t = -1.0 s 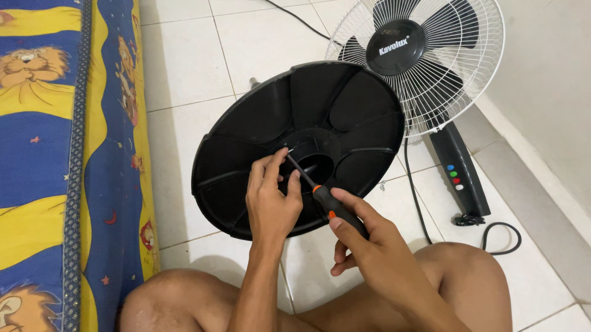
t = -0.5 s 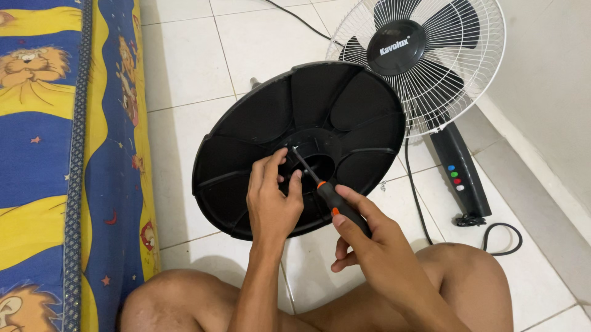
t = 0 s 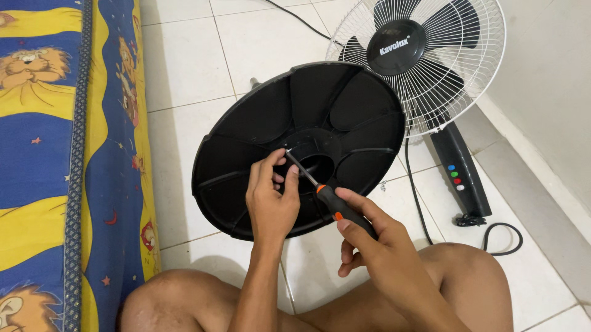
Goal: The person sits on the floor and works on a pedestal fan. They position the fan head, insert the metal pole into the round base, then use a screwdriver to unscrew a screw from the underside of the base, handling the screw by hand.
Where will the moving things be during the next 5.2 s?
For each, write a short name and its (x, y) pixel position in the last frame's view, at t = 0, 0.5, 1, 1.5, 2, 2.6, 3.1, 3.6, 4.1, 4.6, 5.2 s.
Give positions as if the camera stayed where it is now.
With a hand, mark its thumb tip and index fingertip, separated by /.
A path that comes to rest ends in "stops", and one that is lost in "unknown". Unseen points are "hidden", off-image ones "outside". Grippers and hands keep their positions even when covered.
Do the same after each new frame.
black and orange screwdriver: (331, 198) (331, 201) (328, 202) (330, 205) (331, 207) (330, 211) (329, 212) (328, 210) (323, 214) (326, 213) (335, 202)
small silver screw: (287, 151) (285, 160) (278, 160) (279, 163) (278, 166) (272, 167) (273, 167) (276, 167) (278, 168) (279, 165) (296, 152)
left hand: (294, 169)/(284, 150) (276, 168)/(281, 156) (270, 159)/(289, 164) (273, 163)/(286, 164) (271, 165)/(285, 162) (264, 165)/(279, 163) (264, 165)/(277, 163) (268, 165)/(282, 164) (272, 167)/(285, 165) (271, 161)/(289, 163) (290, 163)/(285, 154)
right hand: (341, 224)/(334, 194) (344, 223)/(338, 197) (343, 228)/(335, 198) (345, 231)/(336, 202) (349, 233)/(337, 204) (363, 219)/(335, 209) (364, 221)/(332, 210) (356, 227)/(338, 208) (336, 250)/(328, 212) (345, 236)/(330, 207) (345, 221)/(337, 195)

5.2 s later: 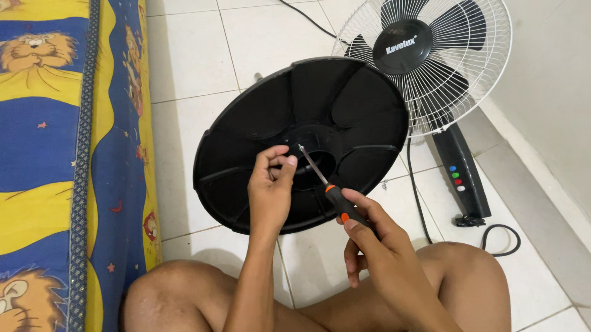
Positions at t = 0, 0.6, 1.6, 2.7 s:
left hand: (294, 159)/(289, 150) (311, 163)/(299, 152) (312, 163)/(299, 154) (319, 163)/(302, 154)
right hand: (348, 218)/(340, 192) (345, 212)/(342, 186) (347, 210)/(340, 187) (335, 218)/(346, 184)

